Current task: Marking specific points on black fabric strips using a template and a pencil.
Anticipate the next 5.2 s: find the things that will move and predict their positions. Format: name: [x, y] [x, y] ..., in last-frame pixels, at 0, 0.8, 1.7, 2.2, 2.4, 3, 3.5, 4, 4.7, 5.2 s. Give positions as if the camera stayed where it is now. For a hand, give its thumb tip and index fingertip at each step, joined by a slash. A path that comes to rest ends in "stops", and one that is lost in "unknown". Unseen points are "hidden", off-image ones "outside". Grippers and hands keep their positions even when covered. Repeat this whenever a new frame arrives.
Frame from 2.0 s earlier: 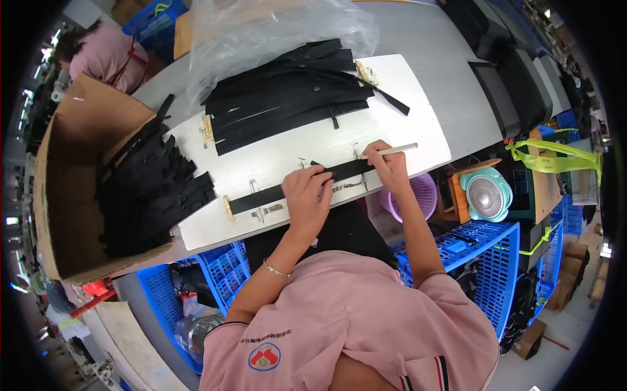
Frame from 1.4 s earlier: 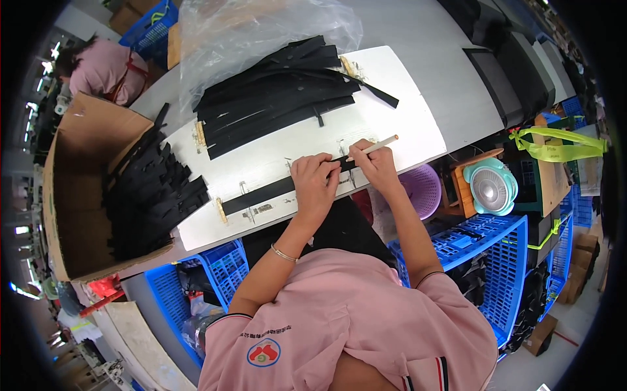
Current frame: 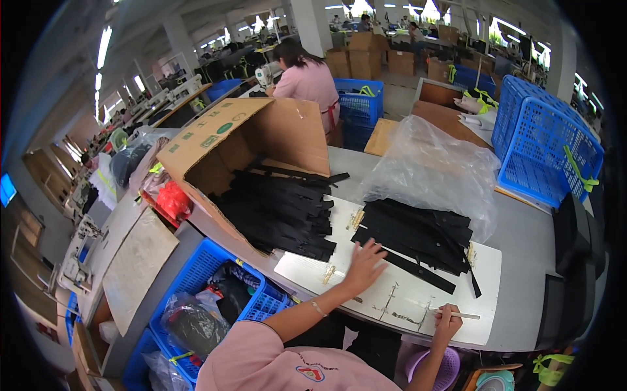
white pencil: [458, 315] [457, 312] [429, 312] [403, 334] [418, 345] [425, 344] [436, 344] [440, 344] [466, 355] [489, 345]
black fabric zipper strip: hidden [296, 251] [328, 259] [364, 278] [378, 288] [386, 294] [389, 300] [393, 302] [390, 302] [388, 301]
left hand: [384, 267]/[384, 254] [320, 253]/[310, 235] [380, 271]/[384, 260] [404, 297]/[413, 284] [384, 307]/[392, 293] [363, 309]/[366, 286] [357, 309]/[358, 287] [350, 307]/[346, 284] [361, 307]/[358, 282] [358, 304]/[353, 279]
right hand: [447, 305]/[440, 310] [447, 302]/[442, 302] [428, 302]/[434, 291] [403, 323]/[411, 311] [419, 332]/[429, 320] [426, 332]/[436, 320] [442, 331]/[448, 321] [446, 330]/[450, 323] [478, 342]/[490, 337] [502, 335]/[487, 336]

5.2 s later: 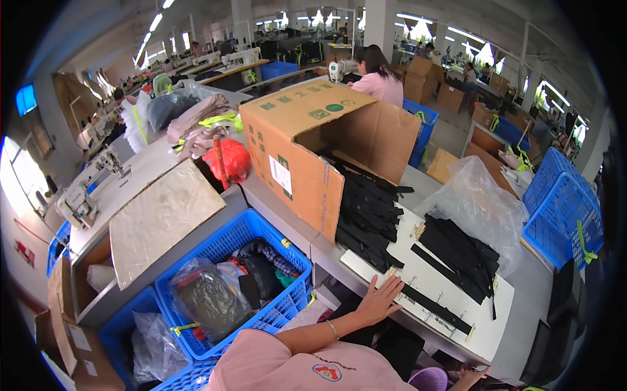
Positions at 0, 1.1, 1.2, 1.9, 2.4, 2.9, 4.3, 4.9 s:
white pencil: [478, 373] outside outside outside [496, 385] [450, 310] [432, 298] [426, 298]
right hand: [493, 365]/[477, 365] [493, 372]/[478, 368] [493, 373]/[480, 367] [492, 370]/[478, 363] [494, 372]/[497, 372] [444, 297]/[434, 293] [414, 289]/[412, 291] [410, 288]/[408, 290]

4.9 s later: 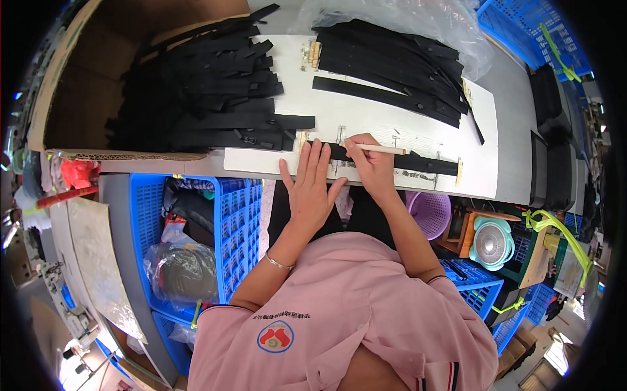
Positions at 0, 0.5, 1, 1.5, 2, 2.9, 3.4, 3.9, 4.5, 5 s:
white pencil: [377, 149] [373, 150] [380, 154] [423, 160] [418, 161] [464, 171] [459, 172] [451, 171] [452, 171] [469, 179]
black fabric zipper strip: [384, 158] [384, 158] [384, 158] [384, 158] [384, 158] [384, 158] [384, 158] [384, 158] [384, 158] [391, 133]
left hand: [343, 180]/[325, 146] [341, 180]/[324, 147] [338, 180]/[322, 149] [339, 181]/[318, 147] [385, 194]/[380, 162] [374, 190]/[375, 161] [408, 180]/[413, 164] [421, 171]/[425, 165] [421, 171]/[425, 164] [418, 164]/[423, 140]
right hand: [347, 144]/[347, 145] [346, 150]/[344, 153] [352, 156]/[351, 158] [400, 152]/[397, 155] [397, 151]/[395, 154] [441, 162]/[436, 163] [442, 162]/[437, 162] [435, 161]/[432, 161] [434, 165]/[431, 166] [448, 167]/[443, 169]

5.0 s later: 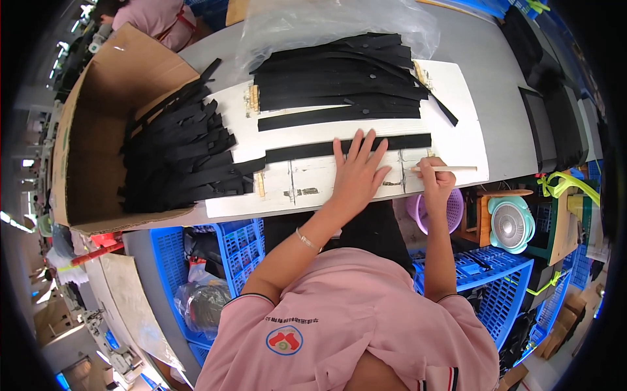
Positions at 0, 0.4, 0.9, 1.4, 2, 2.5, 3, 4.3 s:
white pencil: [449, 168] [447, 167] [445, 170] [401, 206] [431, 199] [411, 195] [332, 170] [392, 159]
black fabric zipper strip: [349, 147] [349, 130] stops
black fabric zipper strip: [211, 176] [218, 164] [233, 178] [324, 181] [343, 172] stops
left hand: [386, 169]/[384, 143] [307, 161]/[304, 140] [285, 160]/[286, 152] [376, 173]/[380, 153] [313, 193]/[304, 172] [305, 197]/[292, 175] stops
right hand: [421, 162]/[417, 166] [422, 160]/[418, 163] [422, 156]/[418, 153] [394, 189]/[396, 173] [423, 184]/[426, 169] [401, 176]/[399, 160] [307, 168]/[306, 167] [365, 155]/[360, 161]

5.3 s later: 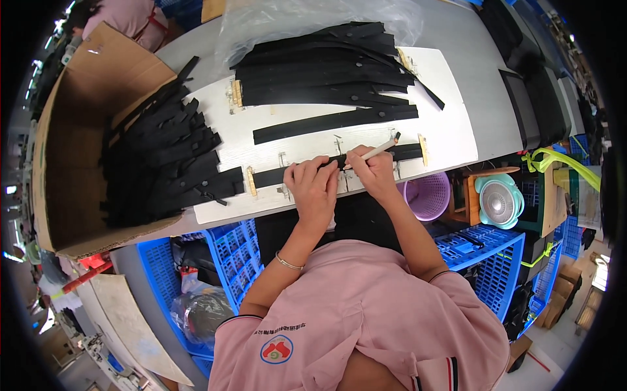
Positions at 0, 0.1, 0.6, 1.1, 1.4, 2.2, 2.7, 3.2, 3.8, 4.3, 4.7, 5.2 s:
white pencil: [372, 153] [372, 153] [433, 144] [434, 141] [425, 143] [417, 147] [423, 145] [435, 147] [431, 146] [426, 147] [417, 172] [385, 184]
black fabric zipper strip: [337, 162] [337, 162] [337, 162] [337, 162] [337, 162] [337, 162] [335, 165] [331, 118] [335, 124] stops
black fabric zipper strip: hidden hidden hidden hidden hidden hidden hidden [186, 196] [182, 194] [258, 170] [306, 165] [305, 166]
left hand: [336, 173]/[335, 166] [336, 173]/[335, 165] [332, 173]/[332, 165] [388, 162]/[394, 145] [383, 162]/[384, 150] [385, 162]/[384, 154] [380, 171]/[383, 152] [370, 137]/[364, 114] [214, 194]/[213, 181] [311, 154]/[312, 148] [372, 155]/[373, 146] [371, 160]/[373, 139]
right hand: [349, 154]/[348, 162] [348, 155]/[349, 161] [410, 138]/[400, 146] [413, 134]/[404, 143] [405, 138]/[396, 143] [399, 143]/[395, 150] [404, 146]/[399, 154] [414, 141]/[406, 147] [408, 138]/[401, 144] [404, 138]/[397, 144] [398, 153]/[396, 144] [375, 174]/[378, 153]

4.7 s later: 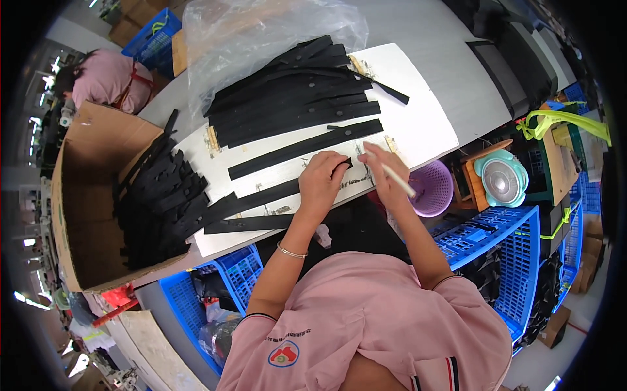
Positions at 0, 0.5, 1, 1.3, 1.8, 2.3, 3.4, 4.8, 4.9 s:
white pencil: [392, 174] [363, 192] [408, 176] [409, 174] [411, 175] [341, 191] [299, 188] [347, 165] [346, 167]
black fabric zipper strip: [279, 192] [280, 192] [309, 180] [319, 176] [316, 182] [308, 185] [313, 182] stops
black fabric zipper strip: [253, 224] [259, 222] [278, 222] [255, 227] [249, 230] stops
left hand: [345, 167]/[344, 159] [346, 172]/[342, 152] [276, 214]/[266, 199] [248, 220]/[234, 206] [287, 221]/[270, 202] [287, 220]/[272, 202] [288, 218]/[268, 200] [327, 207]/[314, 185] [327, 207]/[313, 186]
right hand: [369, 160]/[365, 152] [354, 184]/[349, 165] [396, 165]/[391, 147] [399, 163]/[393, 146] [401, 163]/[395, 145] [323, 180]/[314, 166] [275, 199]/[279, 201] [323, 171]/[326, 176] [323, 172]/[325, 178]

